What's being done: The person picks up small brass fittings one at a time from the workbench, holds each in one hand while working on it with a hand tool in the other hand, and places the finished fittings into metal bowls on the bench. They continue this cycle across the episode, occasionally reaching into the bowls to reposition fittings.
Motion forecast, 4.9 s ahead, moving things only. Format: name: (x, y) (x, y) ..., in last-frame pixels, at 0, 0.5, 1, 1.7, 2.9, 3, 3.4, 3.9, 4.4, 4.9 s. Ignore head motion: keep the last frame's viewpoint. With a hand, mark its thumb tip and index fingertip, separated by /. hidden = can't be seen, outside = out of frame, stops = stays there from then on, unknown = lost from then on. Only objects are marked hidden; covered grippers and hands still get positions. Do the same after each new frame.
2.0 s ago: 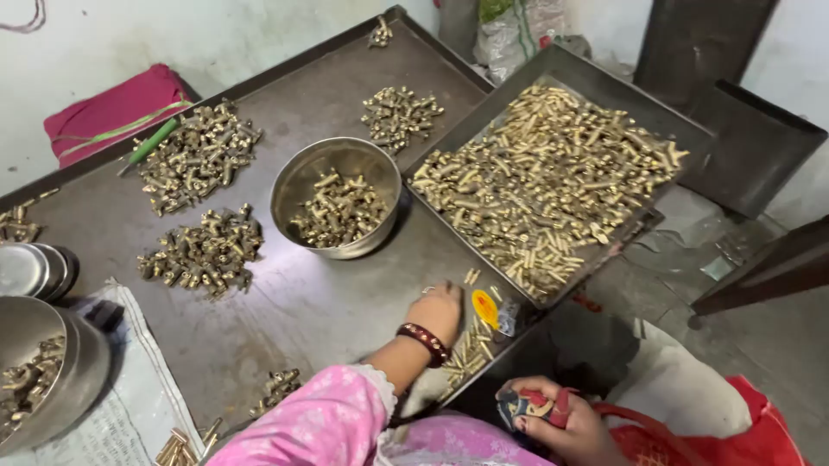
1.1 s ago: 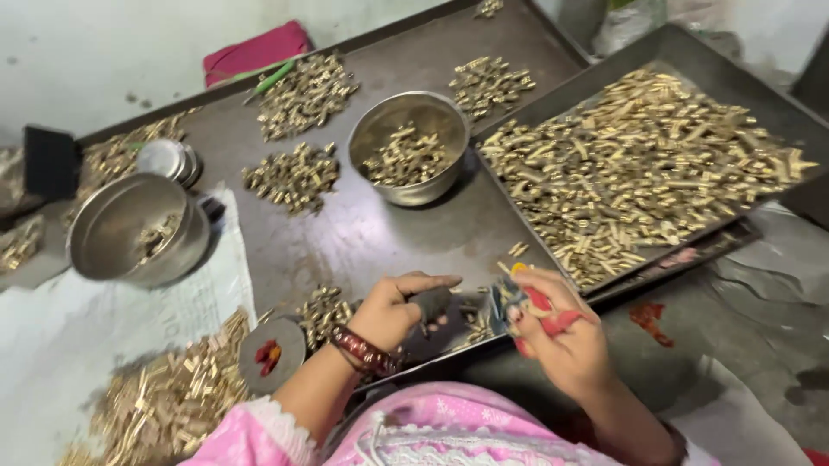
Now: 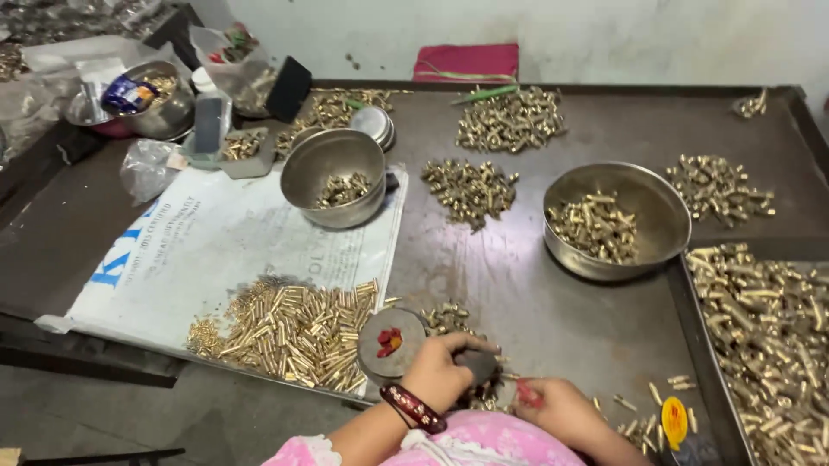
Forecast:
dark grey hand tool: (477, 364) (526, 375) (554, 377) (572, 343) (666, 379) (651, 385) (633, 368) (492, 333) (441, 319) (507, 390)
red and blue grip cloth: (527, 393) (573, 399) (587, 397) (602, 383) outside outside (724, 451) (599, 370) (522, 372) (545, 412)
brass fitting: hidden (543, 374) (573, 369) (589, 350) hidden hidden hidden hidden hidden hidden
brass fitting: hidden hidden hidden hidden hidden hidden hidden hidden (500, 371) (529, 383)
small brass pin: hidden hidden hidden hidden hidden (654, 355) (668, 388) (524, 327) (464, 313) hidden
left hand: (481, 366)/(495, 353) (516, 384)/(528, 363) (539, 381)/(565, 359) (552, 356)/(596, 329) (654, 391)/(662, 386) (648, 386)/(662, 375) (640, 376)/(650, 378) (503, 330)/(513, 325) (439, 330)/(457, 309) (490, 398)/(512, 376)
right hand: (521, 408)/(528, 407) (559, 380)/(555, 375) (579, 376)/(573, 369) (599, 361)/(597, 355) outside outside (716, 447)/(754, 424) (600, 361)/(595, 352) (515, 385)/(522, 376) (542, 395)/(536, 399)

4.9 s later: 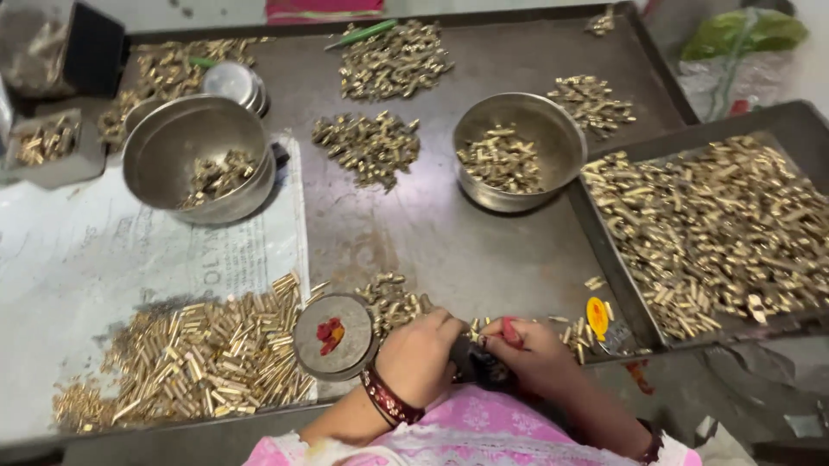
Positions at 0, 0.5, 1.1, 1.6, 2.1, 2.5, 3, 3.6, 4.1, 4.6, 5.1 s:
dark grey hand tool: (461, 349) (538, 290) (550, 193) (559, 300) (548, 358) (374, 300) (398, 334) (484, 344) (532, 226) (563, 259) (588, 285)
red and blue grip cloth: (495, 355) (557, 384) (589, 389) (577, 401) (592, 381) (510, 327) (465, 308) (519, 348) (581, 337) (606, 366) (615, 412)
brass fitting: (477, 334) (553, 302) hidden hidden hidden hidden hidden hidden hidden hidden hidden
brass fitting: hidden hidden hidden hidden hidden hidden (443, 312) (498, 335) (551, 216) hidden hidden
small brass pin: hidden hidden hidden (566, 313) (480, 293) (394, 274) hidden hidden hidden hidden hidden
left hand: (448, 363)/(462, 335) (525, 311)/(544, 292) (535, 200)/(554, 182) (553, 312)/(557, 305) (557, 362)/(564, 361) (386, 304)/(390, 281) (393, 339)/(403, 311) (468, 358)/(497, 318) (516, 230)/(544, 204) (580, 233)/(605, 220) (579, 287)/(586, 284)
right hand: (489, 340)/(483, 345) (562, 363)/(550, 358) (589, 365)/(581, 363) (564, 405)/(557, 391) (592, 381)/(593, 360) (512, 325)/(498, 315) (456, 314)/(454, 313) (507, 338)/(498, 343) (579, 315)/(568, 313) (601, 357)/(591, 351) (611, 400)/(601, 389)

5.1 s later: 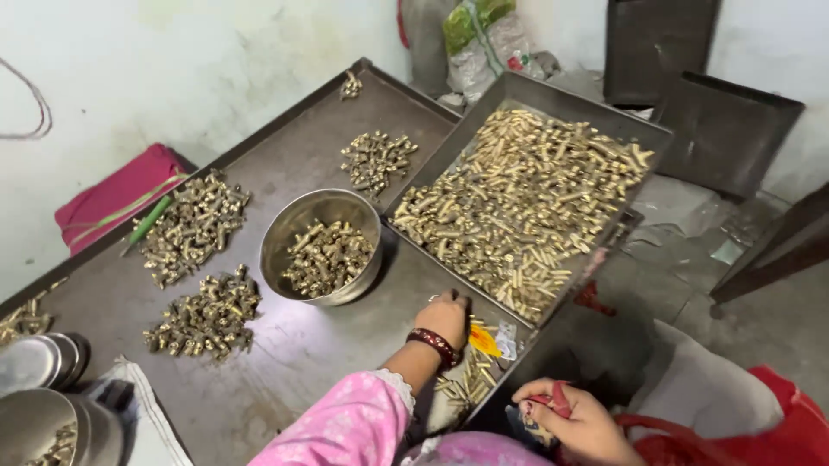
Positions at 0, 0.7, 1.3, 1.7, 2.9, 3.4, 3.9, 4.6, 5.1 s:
dark grey hand tool: (464, 308) (433, 353) outside outside (371, 376) (403, 342) (427, 316) outside outside
red and blue grip cloth: (540, 417) (549, 404) (405, 444) (388, 435) (459, 385) (504, 358) (503, 380) outside (414, 405)
small packet with yellow label: (487, 339) (497, 358) stops
brass fitting: hidden hidden hidden (374, 453) (384, 359) hidden hidden hidden hidden
small brass pin: hidden (455, 347) (371, 423) outside hidden hidden hidden hidden hidden
small brass pin: hidden hidden (440, 317) (440, 317) (440, 317) (440, 317) hidden hidden outside
left hand: (458, 316)/(463, 307) (436, 351)/(442, 342) outside outside (371, 390)/(374, 355) (362, 236)/(373, 224) (431, 332)/(432, 327) outside outside
right hand: (531, 408)/(520, 402) (544, 416)/(534, 391) (391, 424)/(386, 421) (382, 452)/(403, 438) (443, 362)/(436, 365) (494, 345)/(490, 343) (500, 378)/(489, 371) outside (415, 392)/(398, 393)

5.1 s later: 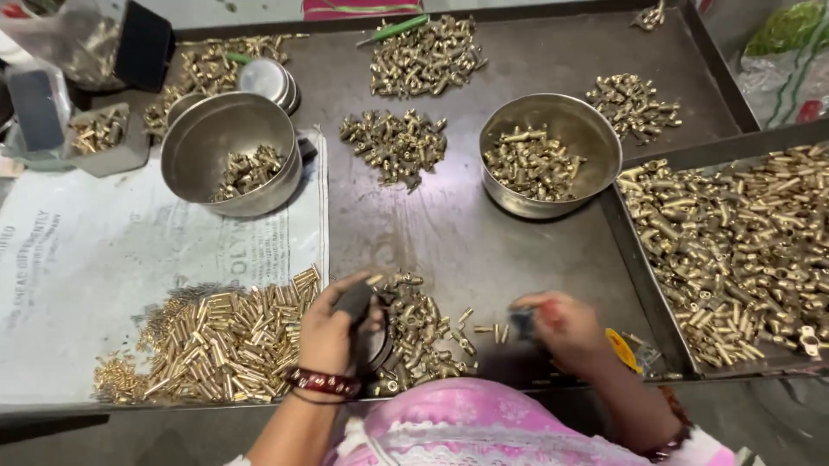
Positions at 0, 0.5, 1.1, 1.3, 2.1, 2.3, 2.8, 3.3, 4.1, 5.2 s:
dark grey hand tool: (354, 300) (367, 296) (431, 323) (438, 331) (512, 294) (549, 261) (553, 191) (481, 299) (496, 341) (350, 290)
red and blue grip cloth: (534, 318) (462, 326) (473, 331) (469, 325) (557, 329) (588, 339) (607, 371) (590, 392) (532, 364) (447, 296)
brass fitting: hidden hidden (458, 310) (457, 312) (533, 291) (575, 268) hidden hidden hidden hidden
small brass pin: (374, 280) (392, 277) (451, 312) hidden hidden hidden hidden hidden hidden hidden
left hand: (362, 305)/(366, 277) (370, 309)/(383, 275) (428, 335)/(445, 308) (429, 342)/(449, 315) (518, 304)/(530, 287) (536, 266)/(561, 254) (546, 189)/(572, 177) (479, 297)/(481, 281) (505, 338)/(511, 342) (351, 300)/(362, 270)
right hand: (543, 310)/(526, 300) (457, 338)/(464, 323) (470, 332)/(465, 312) (472, 327)/(470, 315) (545, 312)/(540, 302) (579, 317)/(580, 300) (605, 358)/(603, 347) (576, 404)/(580, 392) (535, 364)/(534, 345) (439, 311)/(446, 301)

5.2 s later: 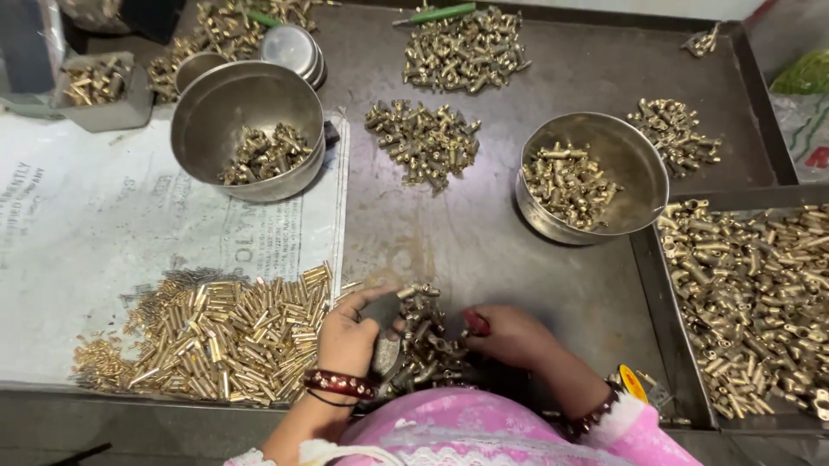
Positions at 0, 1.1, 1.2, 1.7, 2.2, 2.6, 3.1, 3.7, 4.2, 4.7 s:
dark grey hand tool: (380, 311) (512, 390) (526, 386) (579, 210) (574, 353) (568, 375) (606, 423) (450, 365) (410, 324) (470, 363)
red and blue grip cloth: (475, 325) (544, 391) (557, 395) (590, 415) (634, 460) outside outside (531, 356) (509, 333) (522, 385)
brass fitting: (456, 343) (523, 362) (538, 361) hidden hidden hidden hidden hidden hidden hidden
brass fitting: hidden hidden hidden hidden hidden hidden hidden hidden (486, 322) (503, 357)
small brass pin: hidden hidden hidden hidden hidden hidden hidden (479, 341) (437, 316) hidden
left hand: (380, 321)/(394, 290) (495, 392)/(534, 359) (509, 386)/(547, 356) (578, 213)/(591, 196) (565, 368)/(587, 362) (569, 378)/(575, 373) (625, 430)/(634, 430) (461, 367)/(474, 353) (407, 337)/(429, 308) (459, 366)/(486, 336)
right hand: (467, 340)/(473, 328) (534, 353)/(526, 353) (549, 357)/(540, 354) (592, 408)/(584, 397) (609, 436)/(619, 434) outside outside/(728, 455) (524, 346)/(519, 346) (498, 339)/(499, 329) (506, 376)/(500, 352)

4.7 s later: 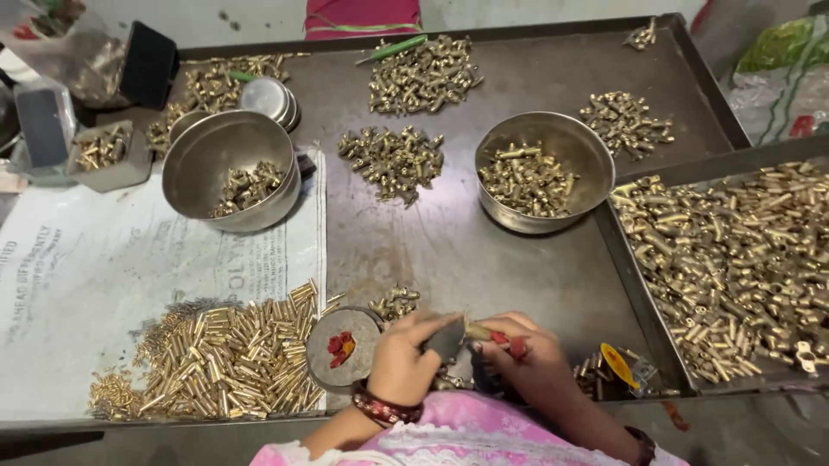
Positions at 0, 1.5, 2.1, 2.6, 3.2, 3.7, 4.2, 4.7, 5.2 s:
dark grey hand tool: (444, 340) (554, 350) (462, 377) (341, 302) (407, 315) (528, 230) (566, 305) (516, 354) (469, 370)
red and blue grip cloth: (496, 356) (645, 435) (508, 382) (407, 289) (454, 331) (628, 417) outside outside (504, 394)
brass fitting: hidden hidden hidden hidden (431, 309) (542, 243) hidden hidden hidden
small brass pin: hidden (573, 355) (453, 315) (360, 283) hidden hidden hidden hidden hidden
left hand: (435, 345)/(457, 314) (555, 356)/(567, 348) (470, 381)/(486, 370) (343, 311)/(352, 280) (400, 323)/(416, 299) (520, 236)/(534, 222) (538, 314)/(566, 309) (520, 362)/(515, 347) (470, 369)/(479, 369)
right hand: (480, 349)/(473, 329) (642, 417)/(648, 397) (506, 384)/(503, 368) (406, 295)/(406, 289) (435, 319)/(434, 303) (605, 409)/(612, 396) outside outside/(584, 459) (498, 399)/(508, 360)

